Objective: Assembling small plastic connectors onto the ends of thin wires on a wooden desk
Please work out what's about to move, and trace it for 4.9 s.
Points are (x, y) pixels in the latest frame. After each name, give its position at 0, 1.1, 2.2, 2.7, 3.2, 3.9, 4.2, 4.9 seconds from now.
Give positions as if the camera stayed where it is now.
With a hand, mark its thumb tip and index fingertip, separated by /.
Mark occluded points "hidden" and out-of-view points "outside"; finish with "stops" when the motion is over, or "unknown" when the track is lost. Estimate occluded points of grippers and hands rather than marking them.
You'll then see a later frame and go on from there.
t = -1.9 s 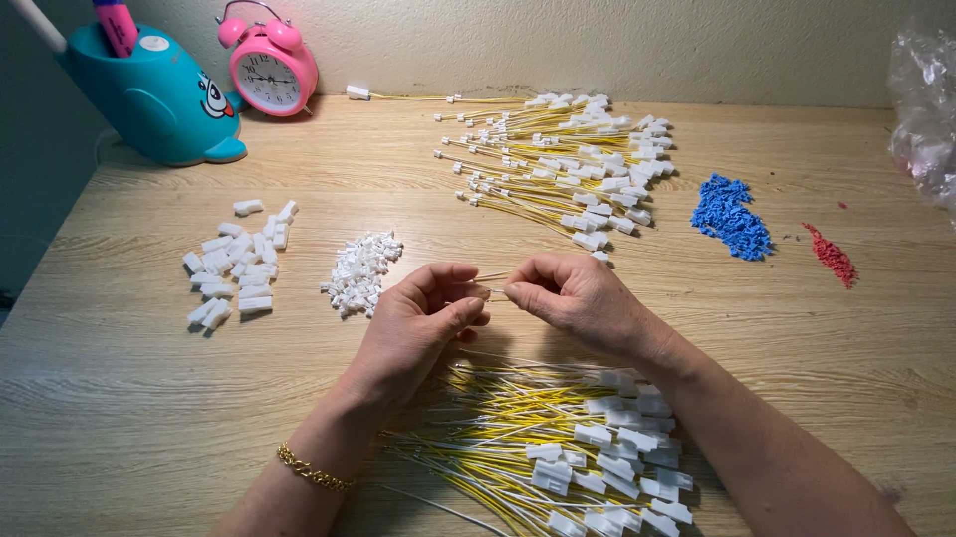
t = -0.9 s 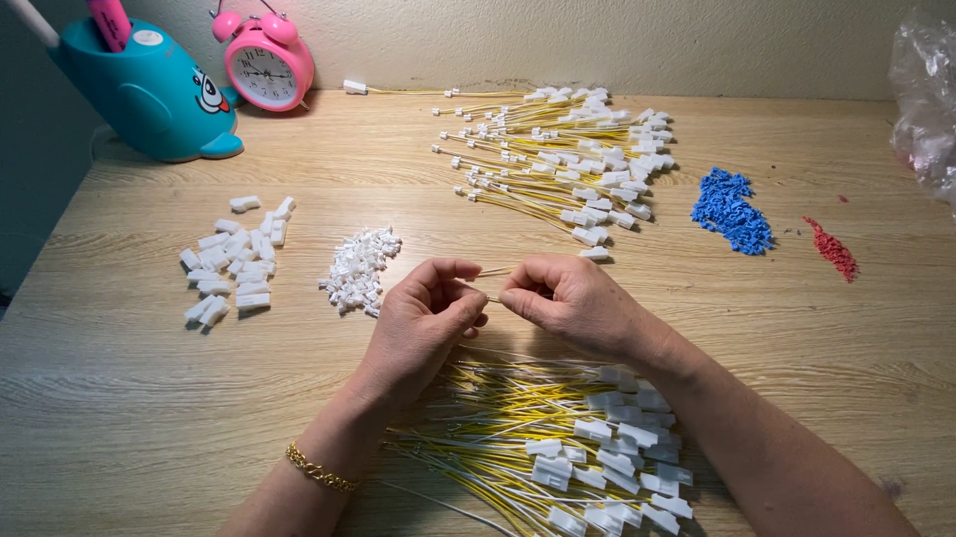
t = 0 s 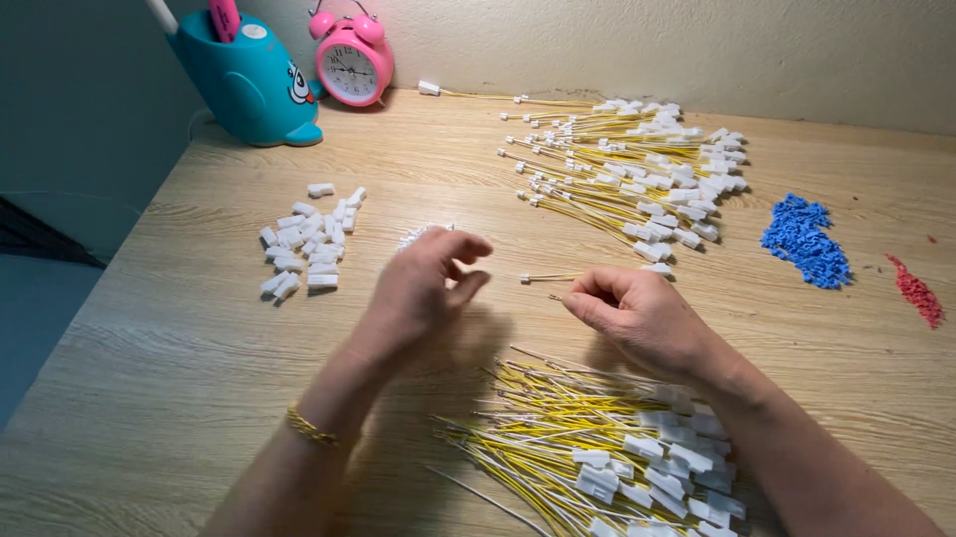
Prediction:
yellow and white wire pair with white plug: (560, 298) (568, 309) (579, 309) (581, 311) (585, 316) (577, 311) (575, 278) (608, 283)
small white connector: hidden (519, 313) (545, 311) (547, 313) (551, 318) (551, 314) (547, 307) (538, 291)
left hand: (483, 279)/(490, 251) (516, 320)/(513, 312) (539, 314)/(549, 302) (539, 316)/(548, 302) (551, 322)/(549, 293) (555, 320)/(552, 292) (541, 289)/(536, 265) (540, 308)/(559, 288)
right hand: (576, 307)/(571, 314) (569, 316)/(570, 324) (568, 315)/(571, 328) (567, 318)/(575, 330) (572, 322)/(578, 336) (564, 317)/(570, 325) (573, 273)/(576, 284) (661, 391)/(674, 394)

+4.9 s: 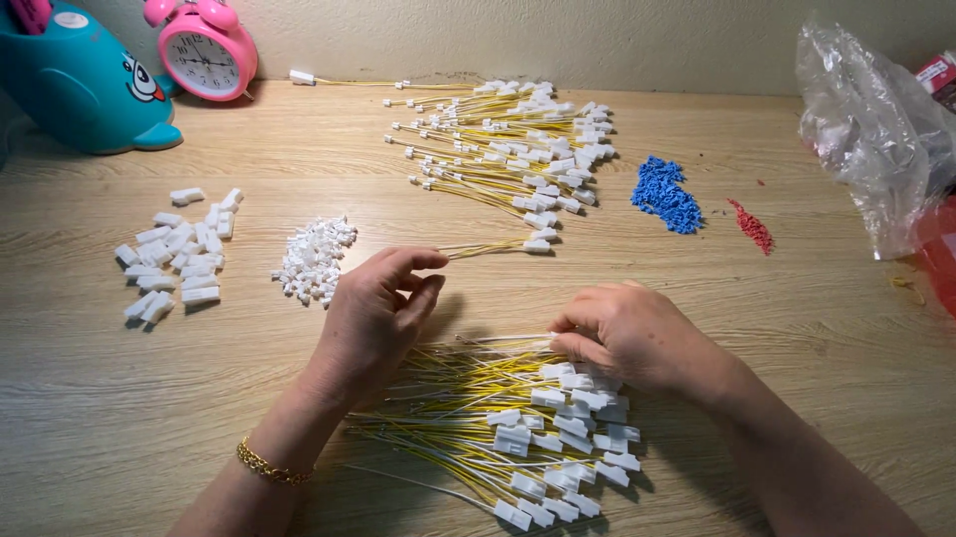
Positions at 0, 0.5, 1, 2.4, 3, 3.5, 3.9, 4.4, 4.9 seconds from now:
yellow and white wire pair with white plug: (508, 337) (510, 306) (497, 283) (446, 281) stops
left hand: (432, 285)/(446, 263) (490, 314)/(498, 314) (437, 290)/(444, 284) (447, 295)/(430, 259) (420, 303)/(415, 273) (438, 292)/(438, 284) (439, 285)/(440, 285) (440, 285)/(442, 290) (437, 278)/(442, 291)
right hand: (553, 343)/(564, 344) (525, 313)/(529, 320) (560, 280)/(551, 286) (456, 283)/(461, 293) (467, 289)/(464, 298) (465, 296)/(462, 303) (455, 289)/(452, 299) (457, 291)/(453, 296) (459, 286)/(450, 290)

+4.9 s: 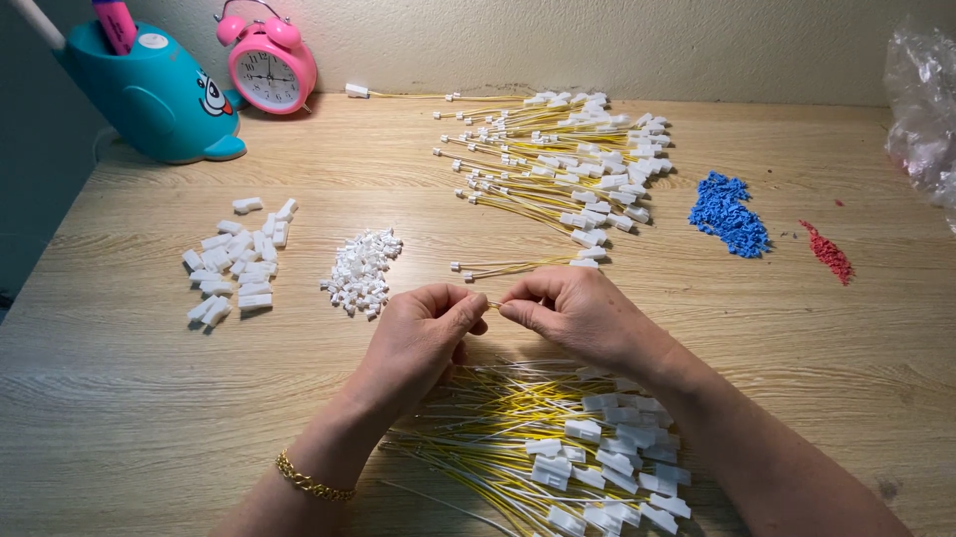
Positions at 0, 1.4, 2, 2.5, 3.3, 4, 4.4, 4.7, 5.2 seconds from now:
left hand: (483, 299)/(487, 311) (482, 303)/(483, 310) (484, 299)/(489, 304) (483, 298)/(487, 307) (487, 298)/(487, 304) (487, 303)/(487, 305) (378, 263)/(383, 246) (372, 325)/(373, 308) (380, 310)/(378, 300)

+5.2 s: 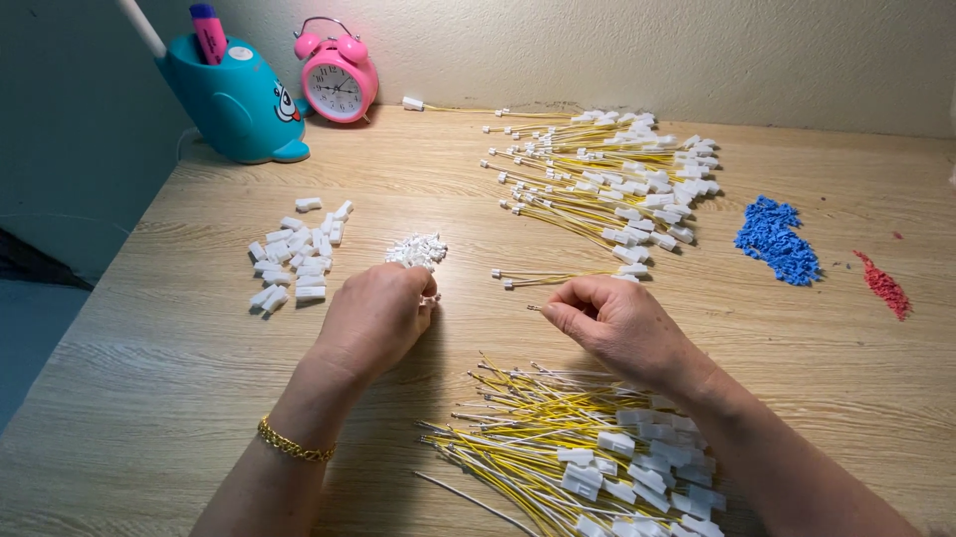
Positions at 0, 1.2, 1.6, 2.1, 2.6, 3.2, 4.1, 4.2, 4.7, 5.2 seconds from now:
yellow and white wire pair with white plug: (538, 309) (533, 280) (530, 279) (537, 279) (543, 280) (539, 281) (576, 269) stops
yellow and white wire pair with white plug: hidden hidden hidden hidden hidden hidden (589, 372) (595, 373) (614, 330) (605, 316)
small white connector: hidden (517, 282) (516, 280) (518, 280) (520, 282) (520, 283) (515, 248) stops
left hand: (425, 309)/(424, 300) (506, 276)/(515, 273) (506, 269)/(519, 279) (510, 270)/(524, 283) (512, 269)/(524, 284) (514, 270)/(524, 285) (527, 284)/(529, 273) (533, 292)/(540, 280) (578, 305)/(578, 271) (559, 324)/(562, 334)
right hand: (550, 311)/(545, 318) (543, 286)/(546, 294) (539, 281)/(541, 290) (542, 281)/(546, 290) (540, 283)/(551, 297) (533, 284)/(542, 296) (634, 360)/(635, 361) (646, 371)/(651, 373) (673, 330)/(678, 325) (658, 319)/(664, 311)

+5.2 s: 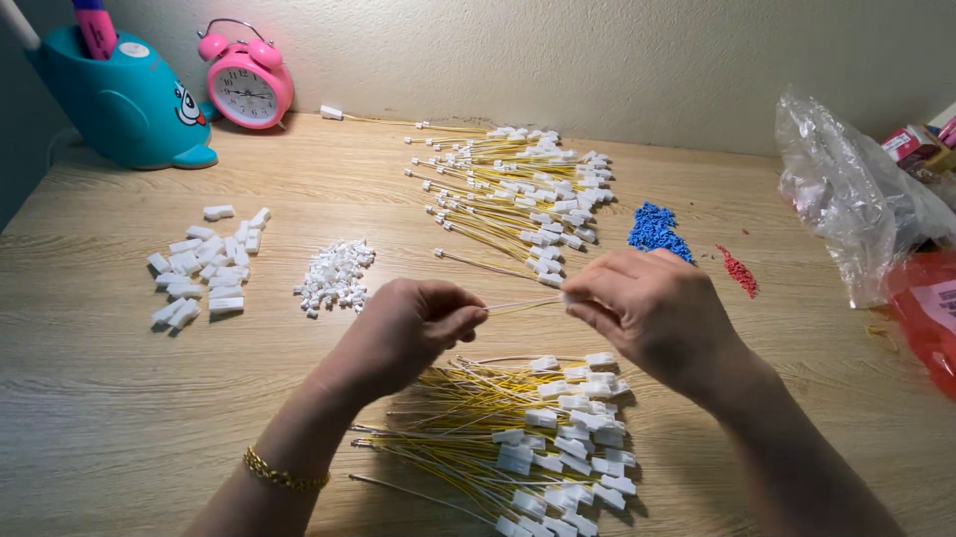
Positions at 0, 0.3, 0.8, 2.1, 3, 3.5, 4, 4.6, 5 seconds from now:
yellow and white wire pair with white plug: (523, 306) (504, 312) (452, 306) (456, 295) stops
left hand: (483, 317)/(486, 326) (446, 316)/(451, 321) (447, 306)/(448, 312) (452, 302)/(452, 293) (456, 301)/(457, 299) (451, 300)/(453, 299) (435, 284)/(437, 286) (452, 292)/(455, 300) (455, 292)/(457, 303)
right hand: (566, 304)/(571, 296) (555, 309)/(559, 305) (453, 308)/(445, 309) (467, 294)/(464, 293) (469, 302)/(466, 306) (469, 301)/(464, 306) (474, 298)/(471, 302) (468, 293)/(468, 297) (468, 294)/(467, 299)

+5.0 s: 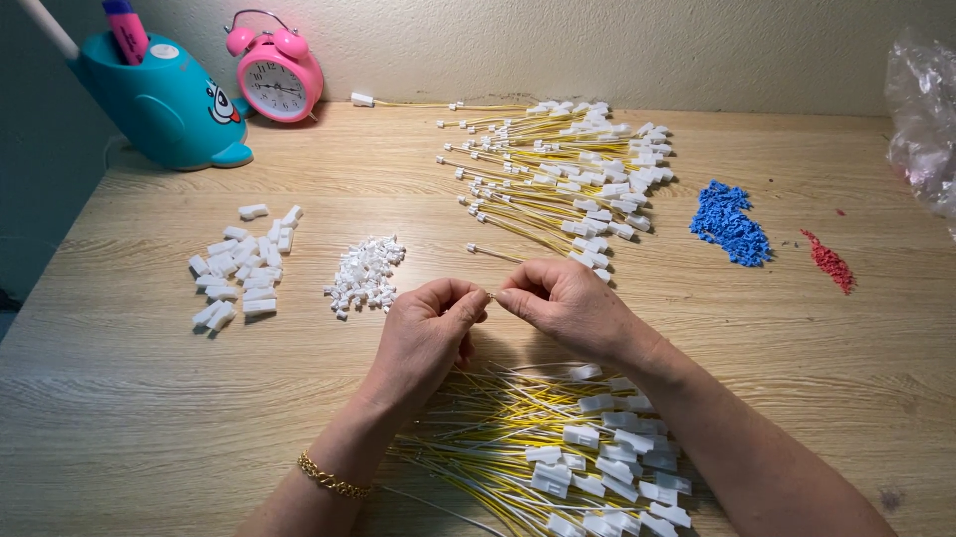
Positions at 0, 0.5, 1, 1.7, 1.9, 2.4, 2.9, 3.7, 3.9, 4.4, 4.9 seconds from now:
small white connector: hidden hidden hidden (474, 291) (483, 297) (479, 295) (485, 301) (485, 306) stops
left hand: (486, 293)/(490, 304) (409, 251)/(411, 244) (393, 300)/(389, 300) (475, 296)/(475, 274) (477, 295)/(483, 282) (473, 294)/(476, 284) (482, 302)/(474, 289) (486, 308)/(474, 292) (485, 306)/(474, 290) (483, 303)/(472, 287) (489, 314)/(480, 294)
right hand: (500, 295)/(500, 301) (508, 297)/(505, 302) (508, 302)/(503, 306) (503, 304)/(505, 310) (497, 306)/(501, 310) (501, 304)/(504, 310) (504, 307)/(506, 312) stops

